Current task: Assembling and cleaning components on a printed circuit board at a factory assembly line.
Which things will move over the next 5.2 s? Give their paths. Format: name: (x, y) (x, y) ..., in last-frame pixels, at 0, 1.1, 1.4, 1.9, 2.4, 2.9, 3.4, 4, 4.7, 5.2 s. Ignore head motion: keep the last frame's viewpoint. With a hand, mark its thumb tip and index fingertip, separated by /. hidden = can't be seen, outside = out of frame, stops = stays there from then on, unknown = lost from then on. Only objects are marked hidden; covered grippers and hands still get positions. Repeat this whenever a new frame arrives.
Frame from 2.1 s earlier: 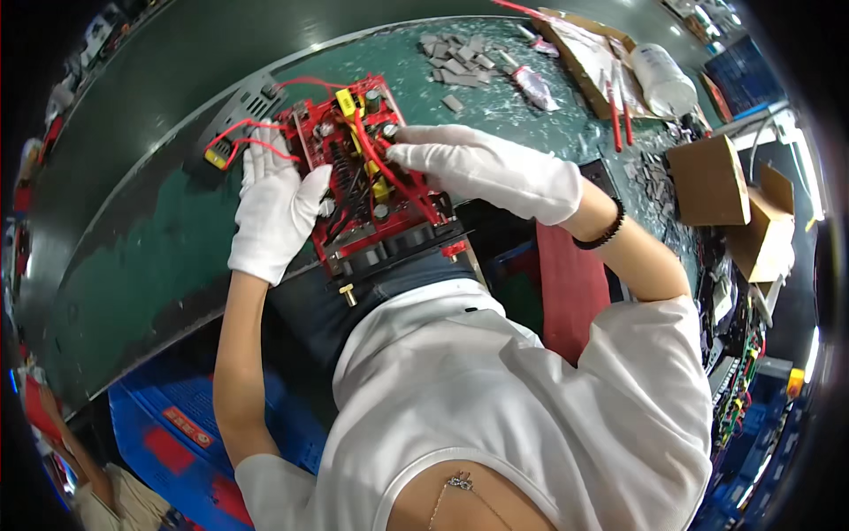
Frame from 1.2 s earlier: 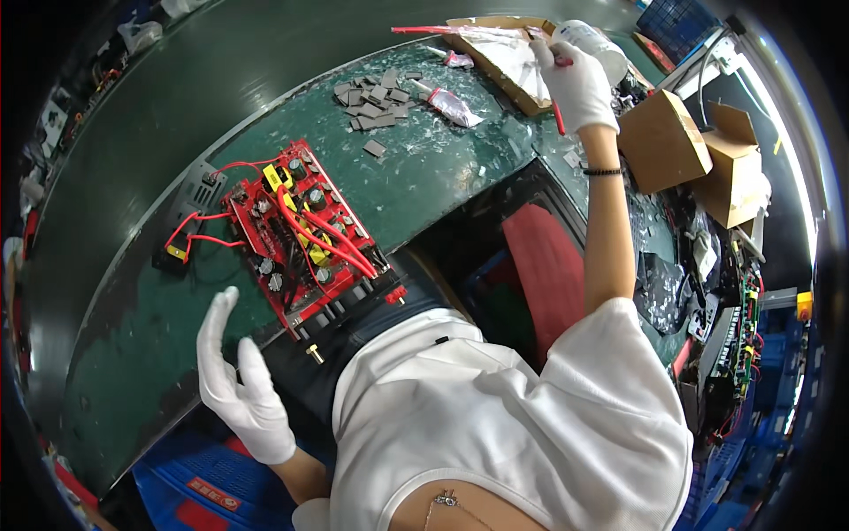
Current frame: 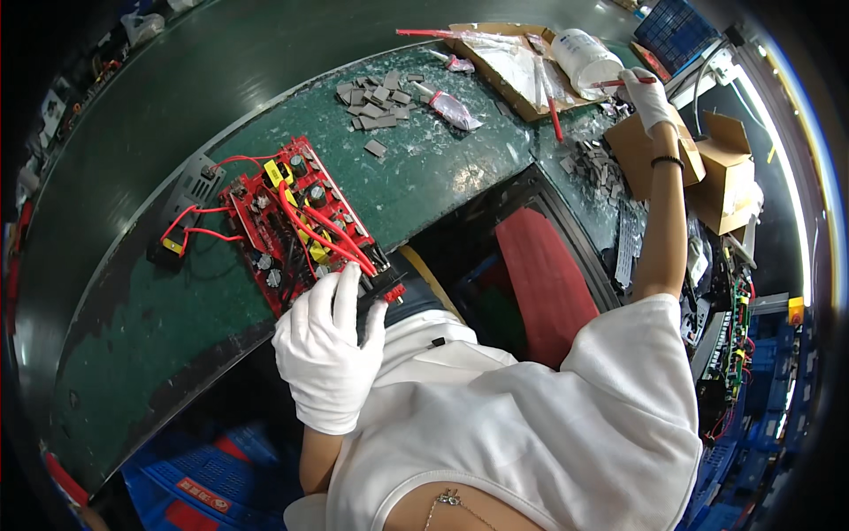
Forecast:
red circuit board with wired black end panels: (302, 232) (248, 272) (244, 278) (245, 282) (245, 281) (244, 281) (244, 280) (244, 280) (228, 276) (242, 278)
red-handled brush with white paste: (621, 82) (411, 131) (354, 194) (344, 202) (360, 181) (348, 216) (343, 223) (366, 231) (375, 210) (388, 209)
left hand: (370, 303)/(353, 267) (312, 350)/(291, 325) (312, 357)/(293, 328) stops
right hand: (618, 71)/(615, 80) (511, 150)/(473, 146) (432, 182)/(403, 187) (414, 186)/(390, 194) (435, 181)/(407, 185) (409, 229)/(399, 217) (402, 242)/(393, 225) (424, 251)/(424, 234) (440, 223)/(438, 219) (447, 225)/(441, 217)

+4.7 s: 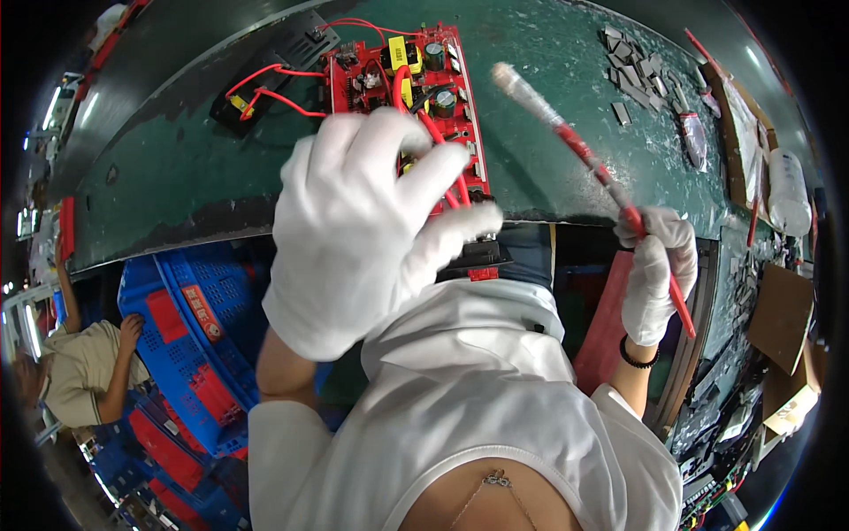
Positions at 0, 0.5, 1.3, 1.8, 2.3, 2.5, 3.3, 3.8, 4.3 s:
red circuit board with wired black end panels: (405, 126) (407, 137) (418, 141) (404, 144) (404, 144) (404, 144) (402, 129) (409, 148) (408, 138)
red-handled brush with white paste: (600, 175) (606, 182) (586, 193) (580, 189) (585, 198) (590, 194) (600, 219) (597, 223) (594, 215)
left hand: (462, 217)/(456, 155) (495, 172)/(467, 117) (389, 238)/(400, 180) (451, 280)/(433, 226) (451, 277)/(431, 229) (462, 282)/(436, 227) (514, 280)/(469, 178) (382, 356)/(381, 327) (445, 310)/(441, 253)
right hand: (646, 239)/(646, 233) (645, 243)/(643, 230) (626, 250)/(633, 241) (621, 241)/(629, 237) (631, 250)/(639, 250) (639, 247)/(645, 245) (654, 274)/(658, 270) (648, 271)/(656, 271) (659, 259)/(662, 256)

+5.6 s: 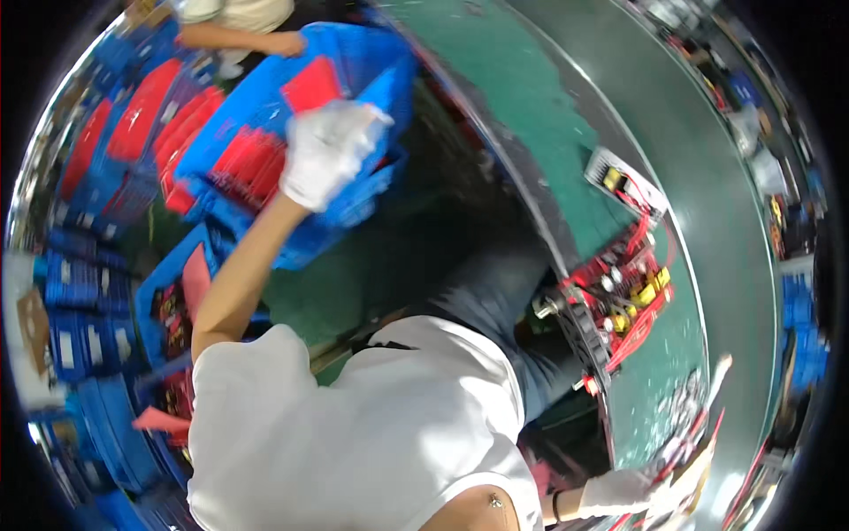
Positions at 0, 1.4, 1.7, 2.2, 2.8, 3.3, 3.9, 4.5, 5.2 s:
red circuit board with wired black end panels: (618, 303) (604, 288) (603, 286) (603, 286) (599, 243) (589, 234) (596, 251) stops
red-handled brush with white paste: (690, 438) (610, 427) (600, 427) (608, 428) (653, 467) (696, 465) (665, 367) (667, 374) (654, 369)
left hand: (353, 127)/(368, 125) (579, 320)/(575, 332) (579, 324)/(578, 334) (583, 324)/(586, 331) (582, 283)/(598, 254) (559, 275)/(575, 207) (579, 274)/(583, 218) stops
right hand: (659, 461)/(666, 468) (607, 468)/(603, 472) (600, 462)/(598, 468) (607, 461)/(605, 469) (629, 509)/(627, 507) (648, 525)/(663, 505) (669, 428)/(660, 417) (673, 432)/(662, 422) (663, 423)/(651, 426)

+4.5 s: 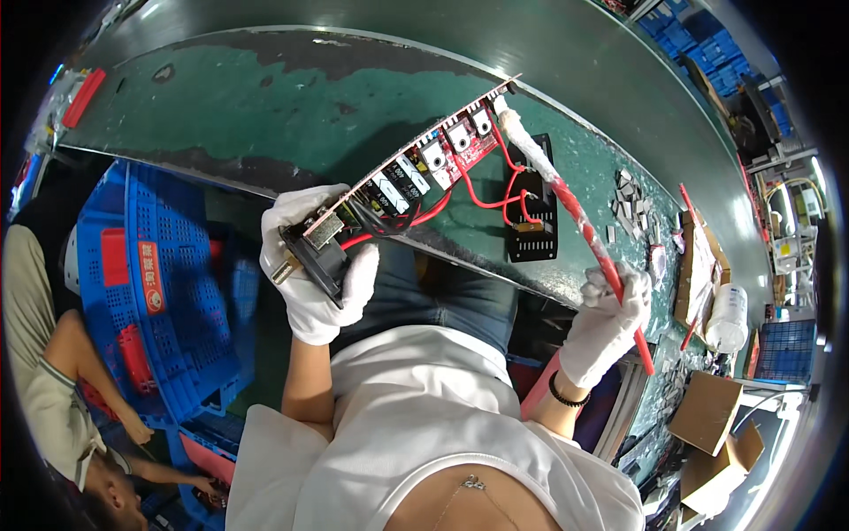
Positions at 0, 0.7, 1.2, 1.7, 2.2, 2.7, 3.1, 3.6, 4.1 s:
red circuit board with wired black end panels: (402, 179) (402, 178) (402, 182) (397, 181) (386, 174) (338, 134) (352, 127) (346, 126) (363, 131)
red-handled brush with white paste: (581, 226) (561, 235) (548, 244) (545, 247) (525, 247) (662, 249) (687, 299) (692, 319) (703, 308)
left hand: (375, 245)/(319, 200) (376, 244)/(320, 201) (378, 245)/(321, 201) (369, 243)/(315, 198) (358, 233)/(305, 192) (248, 142)/(262, 129) (262, 162)/(266, 144) (244, 194)/(231, 163) (261, 181)/(252, 162)
right hand: (638, 280)/(619, 273) (618, 281)/(608, 291) (611, 294)/(601, 304) (610, 305)/(599, 314) (605, 294)/(590, 308) (665, 329)/(659, 307) (690, 344)/(689, 327) (693, 309)/(698, 307) (693, 299)/(699, 282)

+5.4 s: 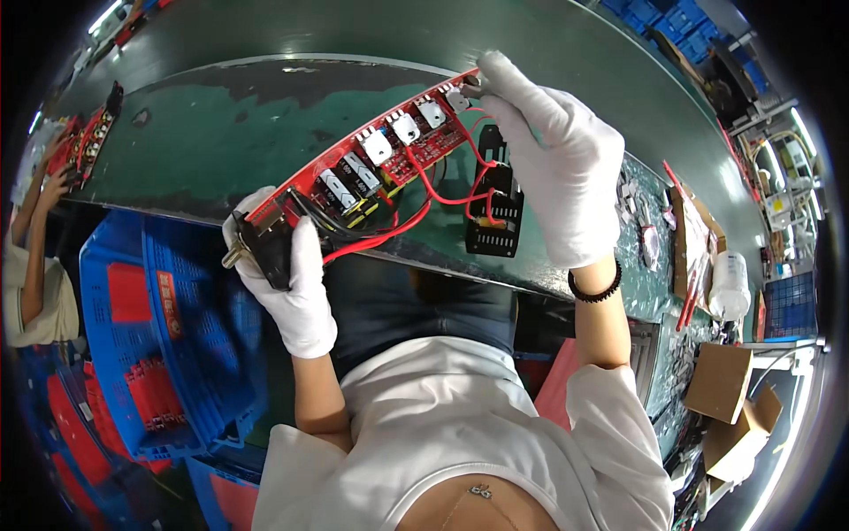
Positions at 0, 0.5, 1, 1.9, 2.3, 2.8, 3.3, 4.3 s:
small grey thermal pad: (471, 90) (450, 96) (449, 96) (452, 96) (442, 93) (441, 94) (442, 93) (449, 93)
left hand: (304, 219)/(263, 199) (305, 217)/(261, 200) (307, 219)/(263, 201) (295, 219)/(261, 199) (285, 223)/(257, 201) (279, 223)/(251, 197) (284, 223)/(254, 203) (289, 220)/(258, 201)
right hand: (507, 108)/(491, 62) (478, 117)/(466, 70) (475, 157)/(475, 87) (479, 169)/(486, 88) (595, 151)/(616, 118) (617, 199)/(614, 185) (623, 176)/(620, 154) (576, 220)/(572, 208)

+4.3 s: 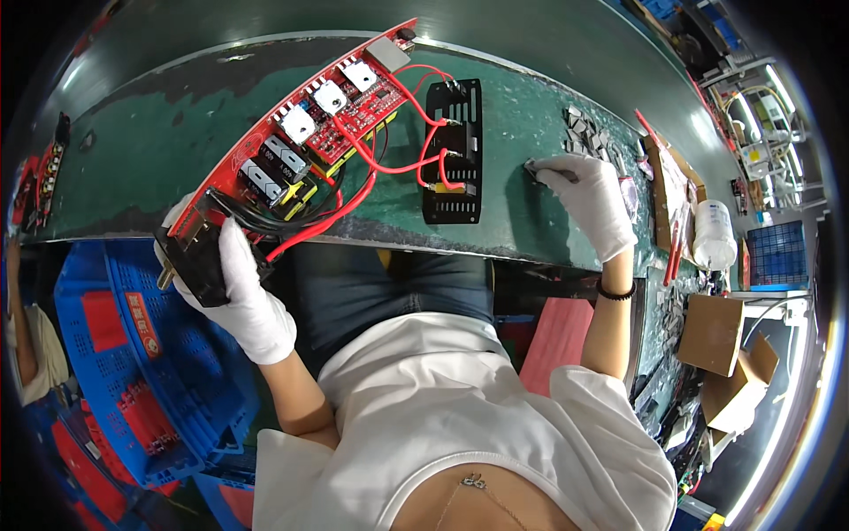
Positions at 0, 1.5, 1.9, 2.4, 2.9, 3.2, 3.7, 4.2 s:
small grey thermal pad: hidden (519, 91) (363, 69) stops
small grey thermal pad: (532, 169) (527, 156) (527, 156) (527, 156) (527, 156) (527, 156) (529, 132) (394, 80)
left hand: (227, 220)/(194, 206) (230, 223)/(195, 209) (245, 214)/(197, 203) (247, 213)/(196, 203) (242, 214)/(197, 202) (233, 220)/(195, 206) (240, 216)/(197, 205) (244, 214)/(199, 204)
right hand: (546, 177)/(541, 165) (528, 109)/(532, 97) (402, 75)/(385, 51) (406, 142)/(368, 77) (540, 71)/(548, 38) (547, 161)/(534, 139) (540, 133)/(538, 125) (441, 75)/(445, 69)

